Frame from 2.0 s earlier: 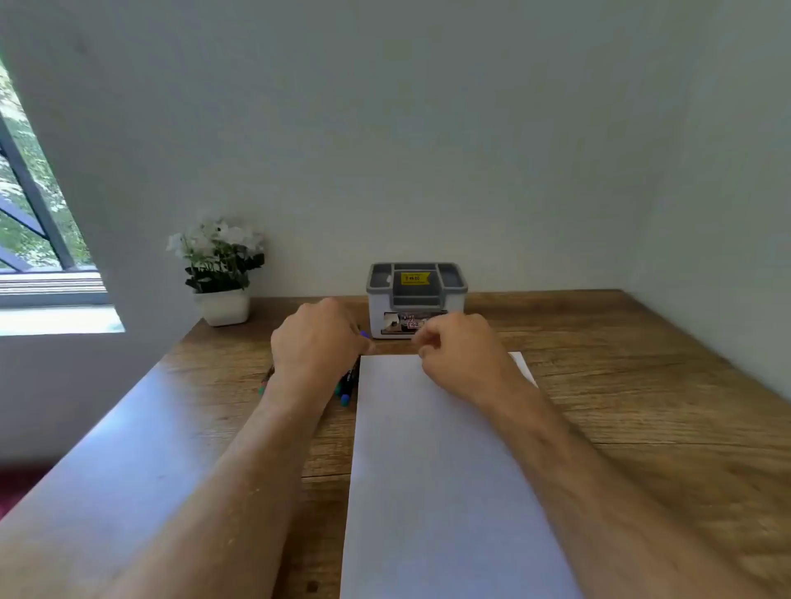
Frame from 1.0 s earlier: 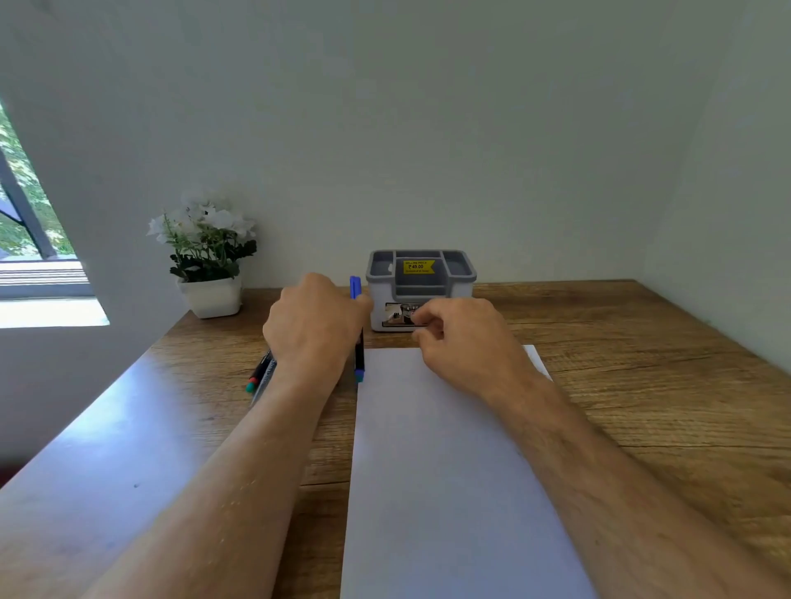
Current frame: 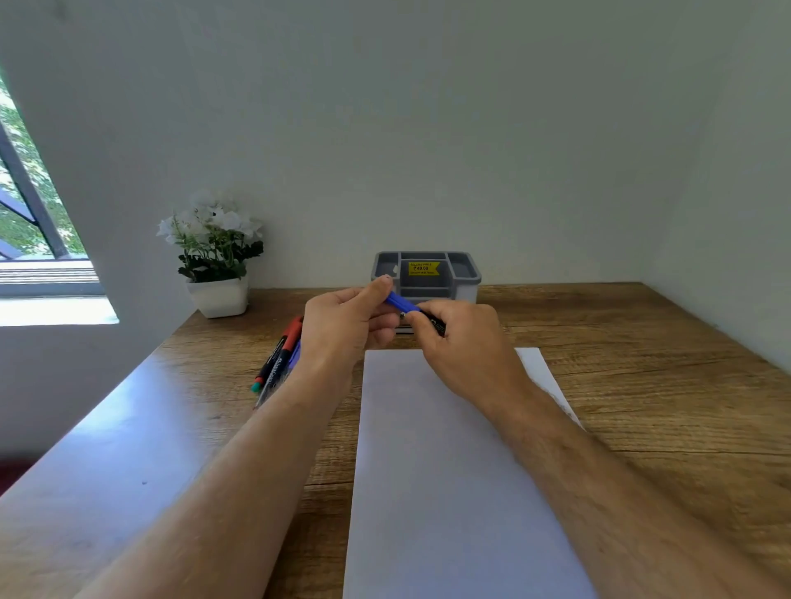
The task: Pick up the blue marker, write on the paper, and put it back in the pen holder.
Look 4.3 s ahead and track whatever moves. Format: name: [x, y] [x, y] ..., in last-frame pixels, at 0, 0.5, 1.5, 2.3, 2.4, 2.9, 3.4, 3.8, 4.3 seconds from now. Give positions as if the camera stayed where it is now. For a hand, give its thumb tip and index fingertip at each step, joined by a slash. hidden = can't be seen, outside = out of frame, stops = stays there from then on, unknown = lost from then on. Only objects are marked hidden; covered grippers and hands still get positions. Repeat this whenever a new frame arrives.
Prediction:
blue marker: [423, 316] [449, 320] [444, 361] [456, 324] [442, 327] [423, 326] stops
white sheet of paper: [460, 467] [460, 467] [505, 472] [487, 462] stops
left hand: [389, 278]/[393, 294] [353, 273]/[366, 273] [421, 375]/[418, 365] [374, 351]/[382, 342] [375, 354]/[380, 346] [377, 358]/[375, 347] [372, 348]/[370, 329] [375, 353]/[369, 337] [373, 350]/[369, 336]
right hand: [410, 308]/[405, 305] [425, 308]/[432, 325] [427, 315]/[416, 302] [407, 333]/[409, 337] [399, 344]/[407, 347] [382, 345]/[400, 351] stops

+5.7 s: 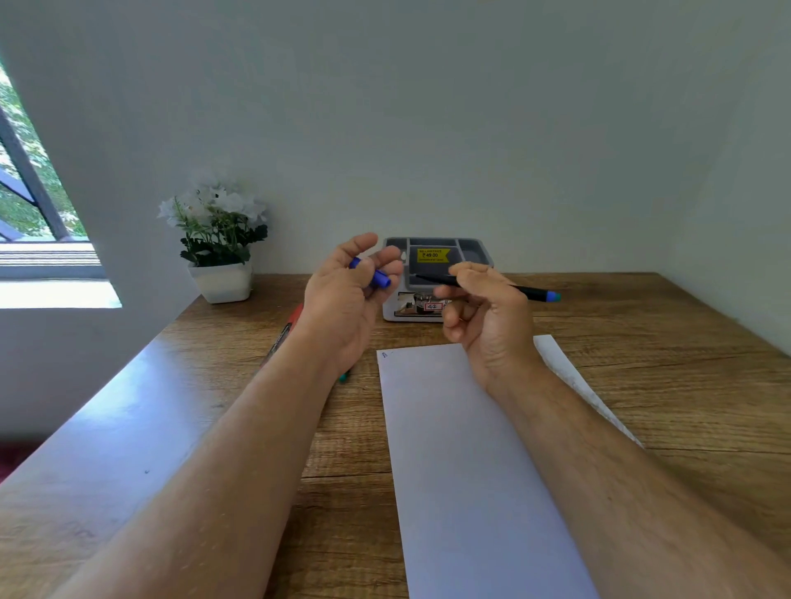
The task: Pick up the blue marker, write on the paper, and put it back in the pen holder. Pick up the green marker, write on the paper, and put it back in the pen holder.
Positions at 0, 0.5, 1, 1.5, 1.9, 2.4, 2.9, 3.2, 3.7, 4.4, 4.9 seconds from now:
blue marker: [487, 288] [450, 286] [420, 286] [395, 291] [392, 269] [381, 200] [393, 234] [398, 238] stops
green marker: [345, 374] [345, 374] [345, 374] [345, 374] [345, 374] [345, 374] [345, 374] [345, 374] [345, 374] [353, 345] [361, 313]
left hand: [366, 268]/[376, 243] [380, 268]/[390, 250] [368, 254]/[364, 262] [366, 253]/[355, 254] [380, 251]/[354, 223] [380, 180]/[360, 155] [409, 226]/[372, 193] [425, 253]/[394, 244] [384, 217]/[370, 243] [374, 315]/[341, 308] [372, 272]/[356, 292]
right hand: [455, 276]/[447, 273] [445, 273]/[444, 283] [429, 284]/[420, 275] [406, 302]/[410, 307] [413, 291]/[414, 293] [427, 286]/[427, 287] [422, 294]/[424, 290] [440, 294]/[444, 285] [452, 295]/[450, 290] [432, 302]/[430, 296] [430, 301]/[428, 296]

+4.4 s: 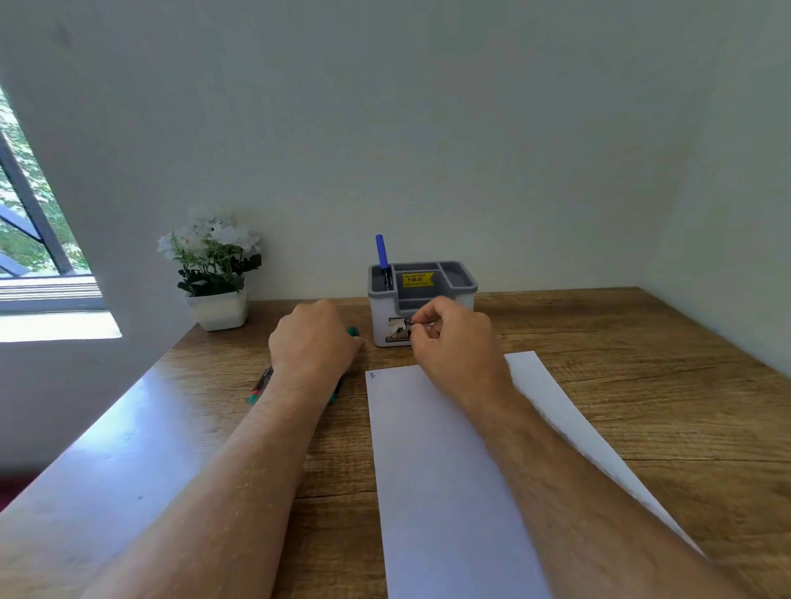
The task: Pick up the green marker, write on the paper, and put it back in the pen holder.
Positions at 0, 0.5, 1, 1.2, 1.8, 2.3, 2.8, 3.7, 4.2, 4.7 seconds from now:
green marker: [342, 367] [347, 335] [394, 314] [415, 317] [419, 318] [418, 314] [425, 310] [441, 331] [426, 337] [415, 337]
left hand: [363, 337]/[331, 332] [359, 296]/[345, 316] [407, 274]/[407, 299] [420, 275]/[420, 300] [393, 281]/[398, 290] [365, 276]/[376, 280] [353, 268]/[362, 272] [367, 350]/[378, 337] [377, 380]/[378, 364] [375, 381]/[374, 359]
right hand: [417, 323]/[414, 317] [415, 322]/[413, 317] [395, 305]/[404, 276] [408, 308]/[411, 274] [405, 312]/[399, 306] [401, 305]/[409, 321] [430, 296]/[413, 283] [400, 314]/[396, 327] [392, 355]/[394, 356] [385, 350]/[396, 358]

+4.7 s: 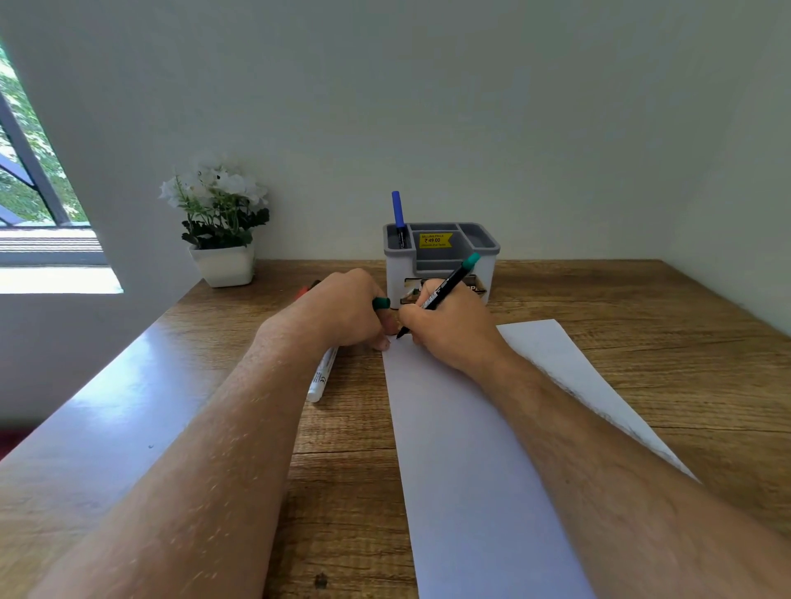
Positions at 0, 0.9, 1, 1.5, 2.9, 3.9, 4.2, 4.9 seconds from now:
green marker: [440, 294] [437, 300] [438, 298] [445, 296] [479, 255] [431, 254] [416, 187] [412, 206]
left hand: [390, 342]/[388, 321] [389, 342]/[387, 318] [389, 343]/[386, 317] [388, 342]/[389, 321] [402, 245]/[389, 239] [404, 248]/[374, 220] [390, 196]/[354, 157] [393, 218]/[386, 170]
right hand: [402, 311]/[414, 319] [402, 309]/[414, 320] [402, 308]/[416, 318] [407, 306]/[422, 316] [437, 254]/[445, 245] [443, 264]/[431, 263] [475, 236]/[464, 240] [456, 249]/[443, 263]

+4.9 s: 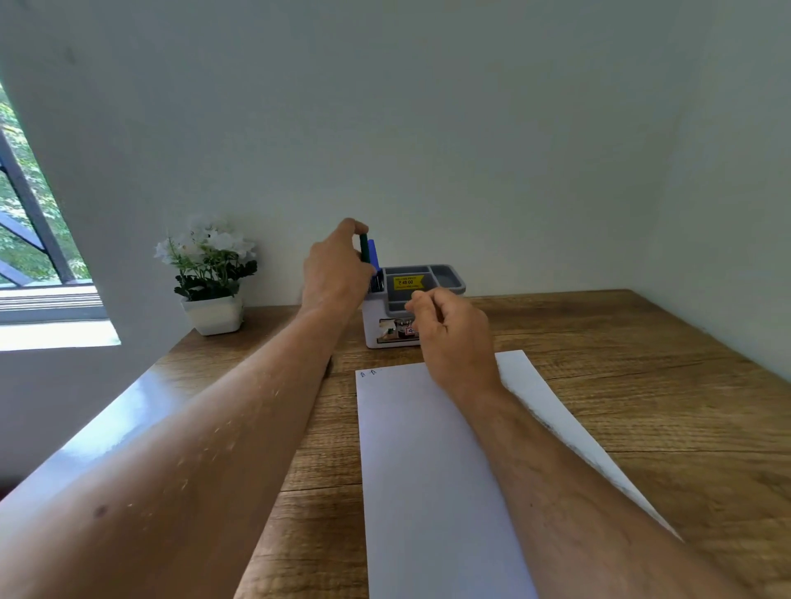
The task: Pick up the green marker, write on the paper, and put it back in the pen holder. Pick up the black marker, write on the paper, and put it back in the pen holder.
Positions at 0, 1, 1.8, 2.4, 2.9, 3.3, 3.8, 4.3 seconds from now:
green marker: [366, 258] [358, 280] stops
white marker with black cap: [329, 367] [329, 367] [321, 391] [387, 335] [392, 340] [397, 338] [395, 338] [388, 334]
left hand: [367, 264]/[358, 223] [331, 351]/[309, 332] [350, 316]/[321, 323] [374, 263]/[384, 284] [383, 277]/[383, 287] [382, 286]/[382, 284] [384, 281]/[382, 288] [372, 274]/[374, 284]
right hand: [420, 291]/[411, 304] [397, 308]/[395, 331] [391, 312]/[393, 341] [393, 301]/[389, 312] [385, 302]/[389, 318] [387, 303]/[390, 316] [385, 302]/[391, 317] [373, 296]/[391, 318]

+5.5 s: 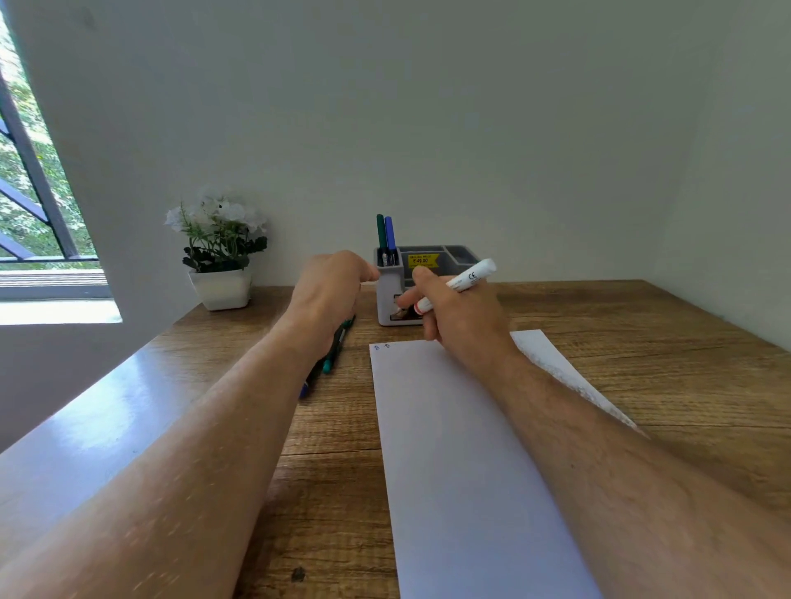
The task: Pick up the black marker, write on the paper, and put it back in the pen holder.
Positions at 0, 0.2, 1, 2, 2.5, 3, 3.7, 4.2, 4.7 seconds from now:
white marker with black cap: [447, 288] [441, 308] [439, 308] [446, 304] [459, 278] [434, 276] [402, 280] stops
left hand: [372, 279]/[374, 280] [392, 303]/[386, 297] [393, 354]/[385, 334] [392, 353]/[391, 339] [358, 282]/[383, 277] [353, 281]/[388, 272] [357, 241]/[352, 248] [362, 244]/[360, 251] [374, 248]/[367, 249]
right hand: [418, 271]/[406, 296] [409, 309]/[407, 317] [405, 317]/[416, 316] [410, 311]/[427, 306] [421, 276]/[433, 281] [443, 263]/[424, 270] [402, 288]/[408, 278] [397, 290]/[412, 288] [409, 288]/[420, 290]

